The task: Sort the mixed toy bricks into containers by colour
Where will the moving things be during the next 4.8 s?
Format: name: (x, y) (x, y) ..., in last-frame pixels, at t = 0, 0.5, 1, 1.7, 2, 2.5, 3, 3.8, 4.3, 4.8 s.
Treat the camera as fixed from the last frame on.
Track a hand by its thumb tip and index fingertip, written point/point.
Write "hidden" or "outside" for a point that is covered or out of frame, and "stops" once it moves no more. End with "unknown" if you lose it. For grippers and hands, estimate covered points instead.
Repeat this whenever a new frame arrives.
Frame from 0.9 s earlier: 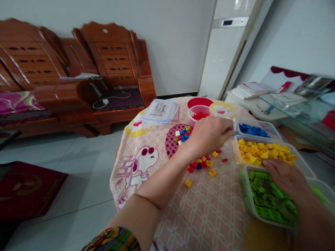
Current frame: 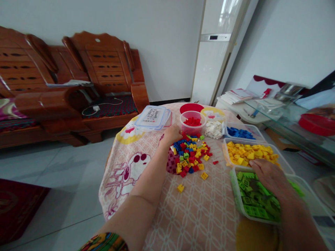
small red toy brick: hidden hidden hidden hidden (180, 131) (188, 122) hidden hidden hidden hidden
small red toy brick: hidden hidden hidden hidden hidden hidden hidden (185, 137) (191, 123) (189, 122)
left hand: (179, 136)/(180, 136) (184, 128)/(184, 131) (184, 119)/(184, 119) (184, 137)/(184, 133) (178, 133)/(182, 132) (187, 124)/(188, 120) (181, 133)/(182, 133) (184, 141)/(186, 141) (189, 125)/(190, 124) (188, 127)/(190, 126)

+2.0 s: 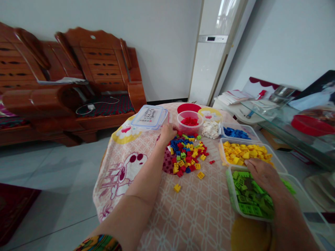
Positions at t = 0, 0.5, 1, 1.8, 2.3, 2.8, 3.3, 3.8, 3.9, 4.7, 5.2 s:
small red toy brick: (177, 131) (185, 122) hidden hidden hidden hidden hidden hidden hidden hidden hidden
small red toy brick: hidden hidden hidden (182, 137) (188, 123) (186, 122) hidden hidden hidden hidden hidden
left hand: (175, 133)/(179, 132) (184, 124)/(185, 120) (179, 133)/(179, 133) (181, 141)/(183, 141) (187, 125)/(188, 124) (185, 127)/(187, 126) (192, 152)/(191, 147) (188, 142)/(192, 139) (189, 142)/(192, 139) (186, 150)/(188, 148) (189, 122)/(185, 122)

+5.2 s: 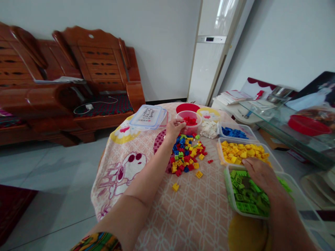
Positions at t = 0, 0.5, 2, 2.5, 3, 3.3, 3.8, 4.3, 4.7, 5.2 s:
white square toy brick: (166, 138) (166, 138) (166, 138) (166, 138) (166, 138) (166, 138) (166, 138) (166, 138) (175, 140) (186, 142)
left hand: (188, 122)/(184, 122) (184, 143)/(182, 144) (187, 128)/(189, 124) (187, 160)/(194, 149) (186, 161)/(196, 151) (190, 146)/(194, 140) (185, 125)/(184, 119) (166, 133)/(164, 136) (181, 142)/(178, 142) (182, 149)/(189, 140)

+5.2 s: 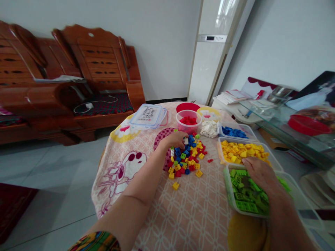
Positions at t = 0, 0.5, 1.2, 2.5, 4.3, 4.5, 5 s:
left hand: (182, 149)/(189, 140) (185, 130)/(186, 129) (179, 127)/(180, 127) (178, 122)/(178, 119) (184, 128)/(186, 126) (182, 124)/(183, 122) (183, 127)/(185, 124)

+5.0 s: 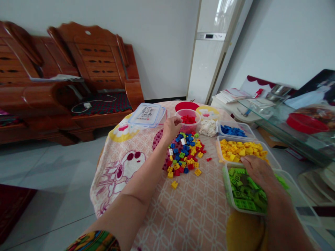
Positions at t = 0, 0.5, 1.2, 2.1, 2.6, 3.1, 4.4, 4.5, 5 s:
left hand: (182, 126)/(183, 123) (188, 146)/(192, 149) (189, 149)/(191, 146) (186, 145)/(190, 145) (187, 148)/(185, 146) (189, 146)/(188, 144) (188, 150)/(190, 150) (186, 151)/(189, 149) (184, 147)/(188, 146)

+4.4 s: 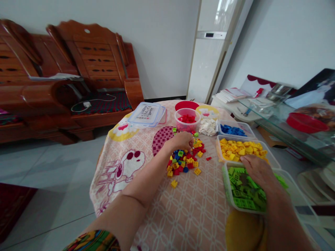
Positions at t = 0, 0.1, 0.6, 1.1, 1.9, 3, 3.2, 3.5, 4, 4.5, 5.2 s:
left hand: (188, 149)/(190, 149) (186, 150)/(189, 148) (184, 146)/(187, 145) (188, 156)/(191, 156) (187, 150)/(190, 148) (192, 132)/(194, 132) (196, 150)/(197, 149) (194, 153)/(198, 151) (193, 135)/(195, 134) (183, 122)/(182, 118) (177, 136)/(174, 138)

